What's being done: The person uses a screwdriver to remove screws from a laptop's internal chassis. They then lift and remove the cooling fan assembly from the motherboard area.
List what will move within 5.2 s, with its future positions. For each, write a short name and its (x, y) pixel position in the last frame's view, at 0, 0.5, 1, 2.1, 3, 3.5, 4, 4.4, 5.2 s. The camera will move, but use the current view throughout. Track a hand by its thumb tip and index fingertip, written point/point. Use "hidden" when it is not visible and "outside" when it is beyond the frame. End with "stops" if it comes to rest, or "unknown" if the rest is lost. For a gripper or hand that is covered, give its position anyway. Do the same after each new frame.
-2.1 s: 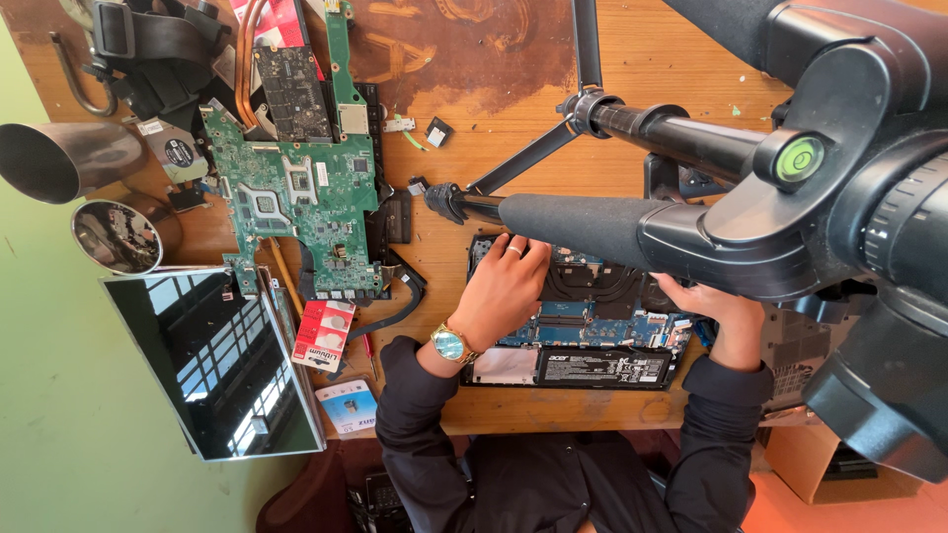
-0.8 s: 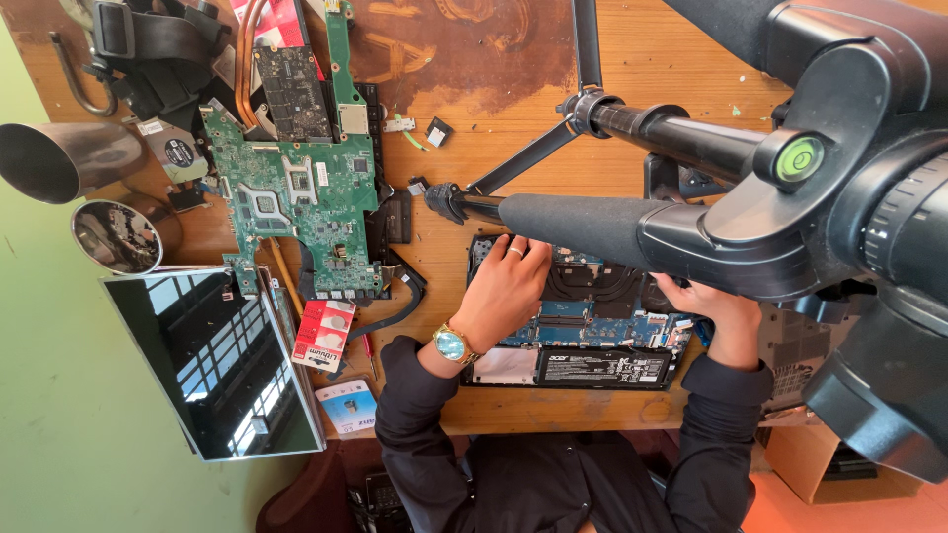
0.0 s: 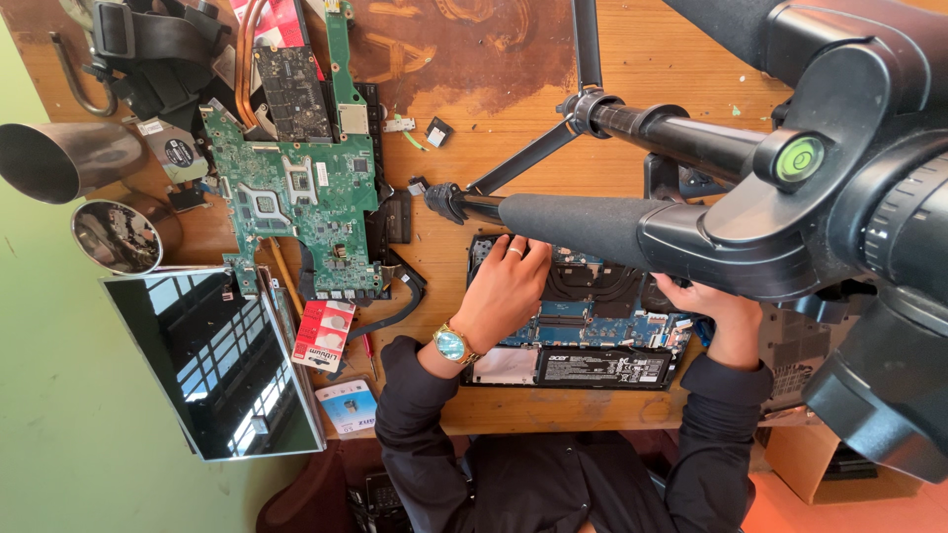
left hand: (531, 284)/(540, 242) (532, 276)/(537, 245) (532, 276)/(540, 245) (532, 277)/(542, 241) (500, 291)/(517, 238) (502, 287)/(517, 235) (539, 278)/(548, 248) stops
right hand: (654, 267)/(670, 232) (655, 268)/(668, 240) (632, 260)/(657, 233) (659, 271)/(673, 247) (661, 268)/(672, 249) (658, 264)/(667, 226) (658, 265)/(664, 227) (658, 269)/(672, 245) (650, 262)/(660, 220)

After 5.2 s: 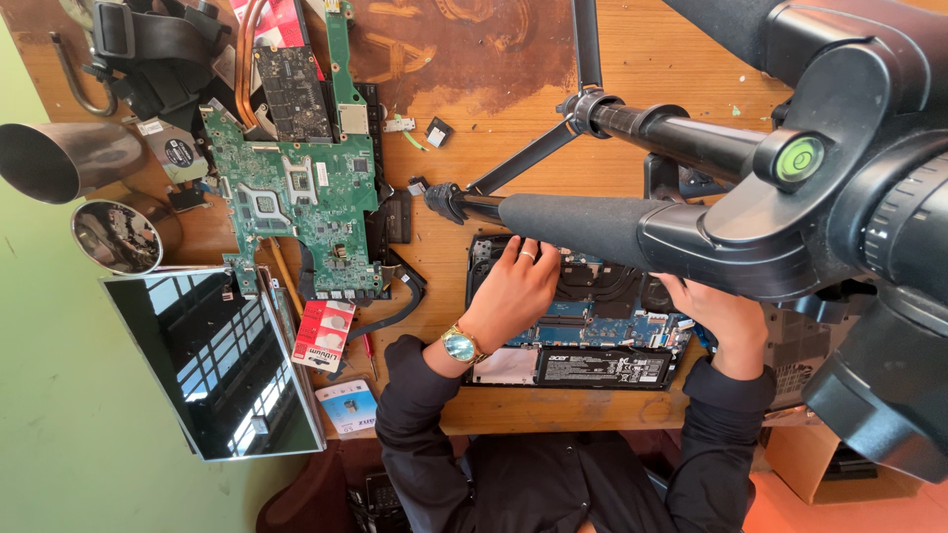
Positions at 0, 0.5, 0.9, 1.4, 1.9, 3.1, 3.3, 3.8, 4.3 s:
black heatsink and cooling fan assembly: (597, 280) (597, 280) (599, 280) (601, 280) (610, 293) (649, 378) (649, 381) (630, 353) (601, 331)
left hand: (546, 277)/(546, 249) (548, 278)/(549, 247) (548, 278)/(549, 251) (547, 281)/(554, 254) (552, 312)/(560, 266) (570, 389)/(594, 341) (551, 417)/(601, 338) (447, 392)/(575, 337) (519, 301)/(528, 303)
right hand: (650, 261)/(661, 220) (658, 266)/(667, 244) (657, 267)/(671, 243) (658, 271)/(675, 242) (665, 274)/(677, 249) (735, 374)/(761, 372) (769, 368)/(781, 359) (779, 360)/(772, 339) (711, 360)/(700, 353)

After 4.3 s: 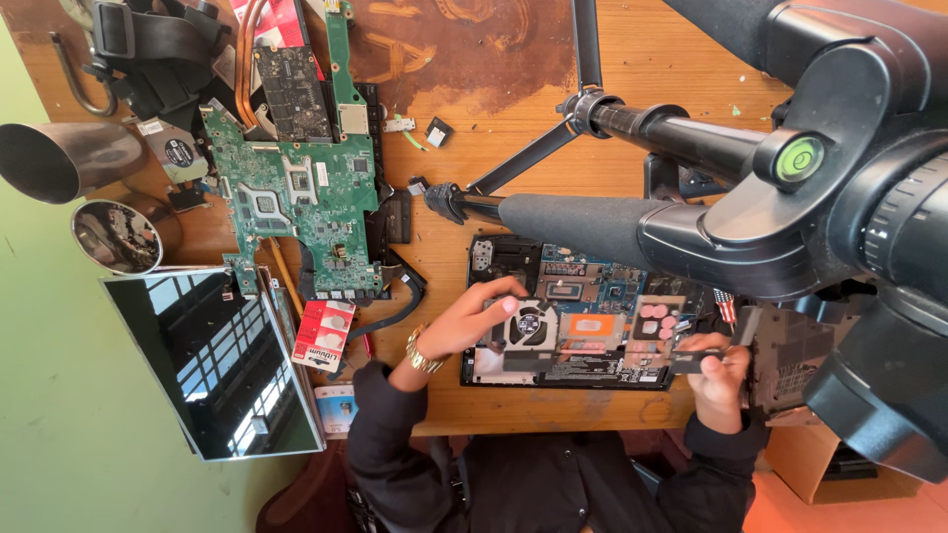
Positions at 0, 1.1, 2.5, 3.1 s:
left hand: (519, 301)/(528, 303) (501, 344)/(494, 280) (497, 340)/(491, 280) (492, 332)/(481, 275)

